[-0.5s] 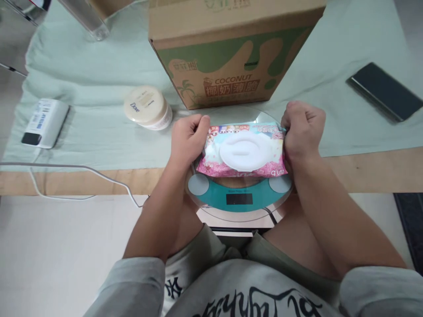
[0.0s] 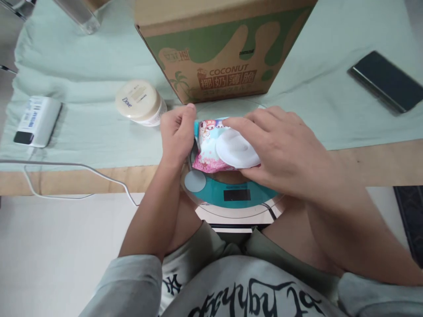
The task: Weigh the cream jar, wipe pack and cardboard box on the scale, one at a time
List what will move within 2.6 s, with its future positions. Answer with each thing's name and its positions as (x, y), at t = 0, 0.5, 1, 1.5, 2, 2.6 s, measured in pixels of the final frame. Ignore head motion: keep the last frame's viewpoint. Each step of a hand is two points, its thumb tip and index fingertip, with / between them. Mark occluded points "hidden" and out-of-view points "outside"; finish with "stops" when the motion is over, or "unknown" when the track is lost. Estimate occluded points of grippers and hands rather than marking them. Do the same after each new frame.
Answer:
pink wet wipe pack with white lid: (233, 145) (360, 86) (334, 107) stops
Dove cream jar: (141, 104) (141, 104) (140, 105) (242, 147) stops
left hand: (192, 98)/(181, 131) (122, 104)/(101, 87) (156, 117)/(114, 88) (244, 190)/(252, 110) (201, 104)/(185, 126) (201, 104)/(208, 108)
right hand: (232, 158)/(222, 128) (316, 95)/(385, 26) (275, 105)/(290, 70) (260, 113)/(260, 93) (261, 99)/(274, 124) (257, 100)/(277, 126)

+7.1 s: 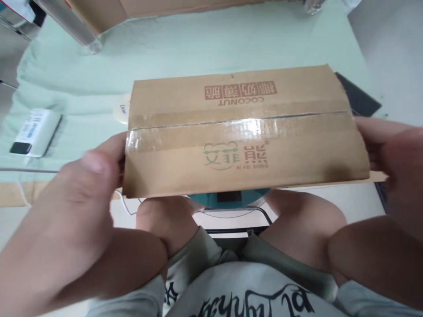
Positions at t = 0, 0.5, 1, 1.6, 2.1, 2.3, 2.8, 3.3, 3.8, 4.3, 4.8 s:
pink wet wipe pack with white lid: hidden (277, 124) (277, 124) (307, 116) (292, 103) (226, 150) (225, 151) (225, 151) (225, 151) (219, 151) (218, 152)
brown and green cardboard box: (241, 132) (210, 55) (211, 58) (211, 79) stops
right hand: (325, 149)/(317, 153) (262, 88)/(279, 25) (252, 80)/(269, 43) (295, 126)/(323, 90) (283, 124)/(300, 57) (231, 158)/(214, 131) (246, 118)/(237, 125) (231, 140)/(224, 141) (228, 163)/(220, 149) (223, 164)/(215, 140) (222, 165)/(218, 142)

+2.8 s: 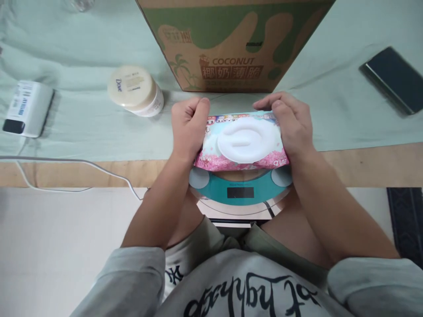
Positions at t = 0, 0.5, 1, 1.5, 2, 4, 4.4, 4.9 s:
pink wet wipe pack with white lid: (242, 142) (242, 142) (242, 142) (233, 142) (231, 142) hidden (346, 97) (346, 97)
Dove cream jar: (135, 91) (135, 91) (135, 91) (135, 91) (135, 91) (135, 91) (134, 91) (204, 97)
left hand: (205, 98)/(190, 123) (204, 97)/(190, 122) (205, 96)/(191, 123) (206, 96)/(193, 124) (219, 85)/(192, 122) (127, 96)/(84, 65) (155, 95)/(102, 76) (212, 149)/(177, 58)
right hand: (267, 101)/(253, 110) (253, 128)/(242, 130) (241, 155)/(233, 138) (236, 156)/(228, 127) (234, 157)/(230, 130) unknown

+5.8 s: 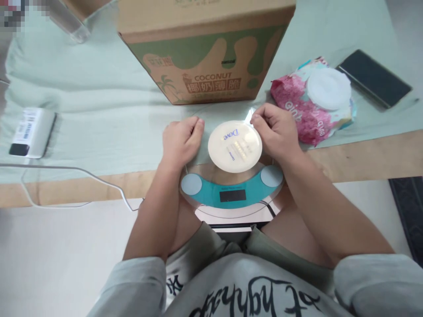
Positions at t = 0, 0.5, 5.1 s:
Dove cream jar: (235, 147) (238, 147) (115, 117)
brown and green cardboard box: (208, 48) (208, 48) (237, 124)
left hand: (205, 118)/(191, 137) (244, 184)/(246, 118) (122, 154)/(156, 149)

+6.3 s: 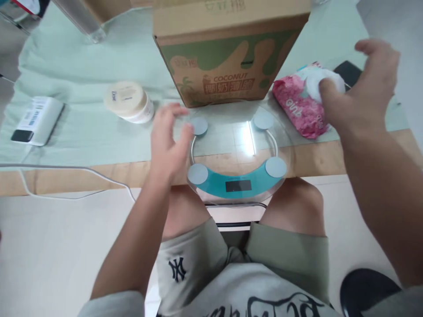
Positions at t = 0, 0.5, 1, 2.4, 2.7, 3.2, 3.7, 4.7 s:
pink wet wipe pack with white lid: (309, 99) (315, 97) (251, 143) (235, 146) (231, 143) (340, 100) (334, 113) (334, 113)
Dove cream jar: (129, 102) (129, 102) (129, 102) (129, 102) (129, 102) (127, 102) (130, 104) (234, 134)
left hand: (193, 122)/(190, 108) (191, 144)/(195, 140) (189, 140)/(190, 135) (186, 141)/(193, 146) (179, 139)/(186, 142) (143, 114)/(101, 86) (160, 121)/(98, 80) (211, 140)/(208, 127)
right hand: (308, 93)/(337, 53) (292, 108)/(328, 64) (258, 156)/(248, 110) (245, 156)/(242, 118) (231, 156)/(225, 122) (317, 105)/(360, 66) (271, 148)/(269, 125) (261, 143)/(253, 122)

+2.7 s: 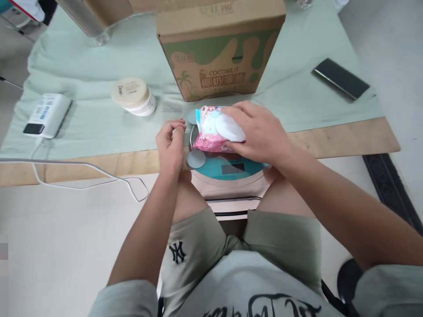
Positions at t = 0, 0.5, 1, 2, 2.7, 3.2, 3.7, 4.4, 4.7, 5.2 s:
pink wet wipe pack with white lid: (225, 129) (317, 89) (312, 101) (312, 101) (312, 101) (312, 101) (312, 101) (312, 88) (225, 124) (229, 127)
Dove cream jar: (133, 97) (131, 96) (134, 97) (228, 123) (234, 122) (137, 109) (145, 112) stops
left hand: (178, 128)/(185, 130) (145, 107)/(108, 82) (160, 113)/(106, 75) (207, 127)/(205, 117) (246, 147)/(230, 98) (161, 117)/(114, 93) (181, 143)/(181, 124) (195, 141)/(194, 136) (193, 144)/(191, 130) (217, 121)/(219, 104)
right hand: (225, 142)/(219, 111) (298, 95)/(332, 60) (260, 134)/(258, 114) (253, 131)/(245, 114) (250, 128)/(243, 114) (251, 127)/(243, 114) (330, 95)/(327, 85) (294, 102)/(324, 51) (237, 134)/(220, 102) (241, 123)/(230, 107)

